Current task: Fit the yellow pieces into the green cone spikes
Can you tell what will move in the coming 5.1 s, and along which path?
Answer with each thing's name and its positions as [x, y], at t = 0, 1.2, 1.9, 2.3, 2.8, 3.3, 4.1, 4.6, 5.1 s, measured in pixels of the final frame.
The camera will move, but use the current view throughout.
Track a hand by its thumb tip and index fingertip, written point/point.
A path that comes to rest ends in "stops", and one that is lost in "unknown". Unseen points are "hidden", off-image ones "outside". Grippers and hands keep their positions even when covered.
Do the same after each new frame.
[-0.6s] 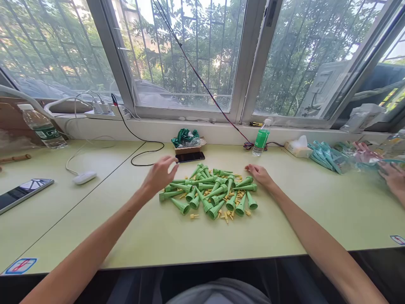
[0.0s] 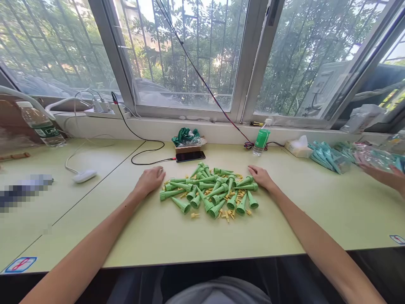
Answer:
left hand: [164, 172]/[163, 169] [171, 177]/[172, 178] [171, 177]/[172, 178] [171, 177]/[172, 179] [171, 176]/[171, 179] [171, 176]/[172, 176] [171, 176]/[172, 176] [170, 174]/[171, 176] [184, 173]/[184, 177]

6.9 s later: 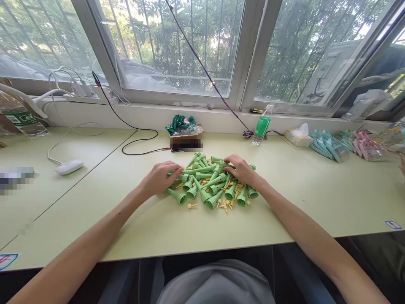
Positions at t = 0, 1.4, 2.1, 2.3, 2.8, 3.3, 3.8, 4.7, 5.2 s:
green cone spike: [180, 177] [192, 171] [196, 182] [196, 182] [196, 182] [196, 182] [195, 180] [196, 180] [201, 179]
small yellow plastic piece: hidden hidden hidden hidden hidden hidden [221, 162] [220, 159] [206, 169]
left hand: [182, 170]/[182, 173] [190, 155]/[192, 156] [202, 168]/[202, 169] [202, 167]/[201, 168] [203, 167]/[202, 169] [203, 168]/[203, 170] [201, 165]/[201, 168] [204, 165]/[202, 166] [205, 167]/[203, 165]
right hand: [224, 167]/[223, 164] [224, 157]/[219, 154] [223, 165]/[217, 164] [222, 165]/[218, 166] [222, 164]/[220, 166] [221, 164]/[220, 167] [224, 162]/[222, 166] [222, 157]/[221, 160] [214, 173]/[204, 172]

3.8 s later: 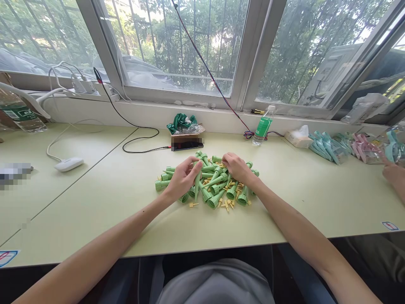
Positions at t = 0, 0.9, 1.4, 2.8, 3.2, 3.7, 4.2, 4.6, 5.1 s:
green cone spike: [197, 178] [198, 178] [204, 177] [206, 178] [206, 178] [206, 179] [206, 180] [206, 181] [206, 183]
small yellow plastic piece: [222, 161] [222, 158] [208, 168] [214, 170] [215, 169] [214, 170] stops
left hand: [203, 164]/[203, 167] [206, 164]/[203, 165] [207, 166]/[204, 164] [207, 168]/[205, 173] [207, 169]/[207, 175] [208, 169]/[207, 176] [207, 170]/[207, 176] [208, 172]/[207, 177] [210, 175]/[205, 180]
right hand: [224, 161]/[223, 165] [223, 157]/[222, 160] [216, 172]/[206, 171] [216, 171]/[216, 173] [218, 170]/[219, 173] [216, 171]/[216, 173] [215, 171]/[216, 174] [214, 172]/[216, 177] [214, 172]/[217, 180]

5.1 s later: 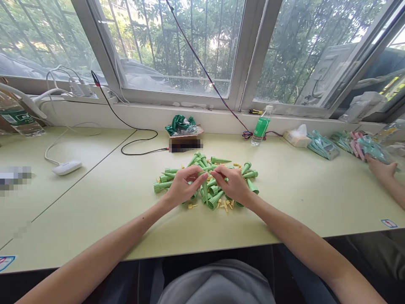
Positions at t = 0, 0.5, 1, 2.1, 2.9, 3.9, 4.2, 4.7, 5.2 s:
left hand: [209, 176]/[204, 181] [207, 171]/[204, 174] [208, 178]/[204, 179] [206, 173]/[202, 177] [204, 167]/[201, 175] [207, 174]/[203, 180] [205, 168]/[201, 176] [210, 178]/[206, 177] [209, 172]/[204, 174]
right hand: [213, 173]/[216, 181] [211, 176]/[211, 178] [212, 175]/[213, 185] [211, 177]/[207, 176] [207, 182]/[204, 175] [209, 181]/[216, 190] [212, 175]/[211, 182] [213, 176]/[222, 188] [211, 176]/[209, 172]

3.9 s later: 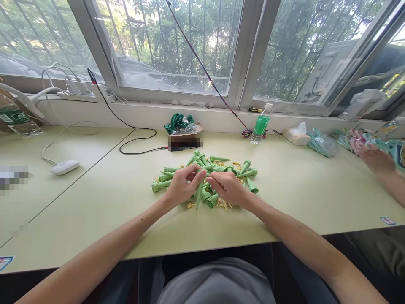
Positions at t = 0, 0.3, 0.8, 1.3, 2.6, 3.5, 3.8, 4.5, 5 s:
right hand: [208, 180]/[215, 189] [211, 174]/[210, 181] [212, 175]/[222, 187] [210, 175]/[208, 171] [207, 180]/[205, 173] [212, 173]/[211, 172] [212, 174]/[208, 167] [211, 175]/[212, 181] [212, 173]/[219, 183]

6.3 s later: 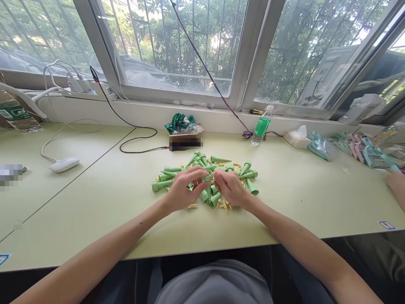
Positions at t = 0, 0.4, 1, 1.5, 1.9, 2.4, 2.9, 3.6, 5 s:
left hand: [212, 184]/[210, 181] [205, 170]/[205, 176] [208, 181]/[208, 178] [205, 170]/[204, 176] [211, 183]/[209, 181] [211, 175]/[208, 174] [207, 172]/[202, 173] [210, 174]/[203, 177] [210, 182]/[203, 181]
right hand: [215, 174]/[220, 187] [210, 177]/[210, 172] [213, 177]/[216, 184] [211, 178]/[210, 176] [215, 175]/[221, 186] [213, 173]/[213, 177] [212, 174]/[209, 168] [211, 176]/[209, 179] [211, 180]/[214, 186]

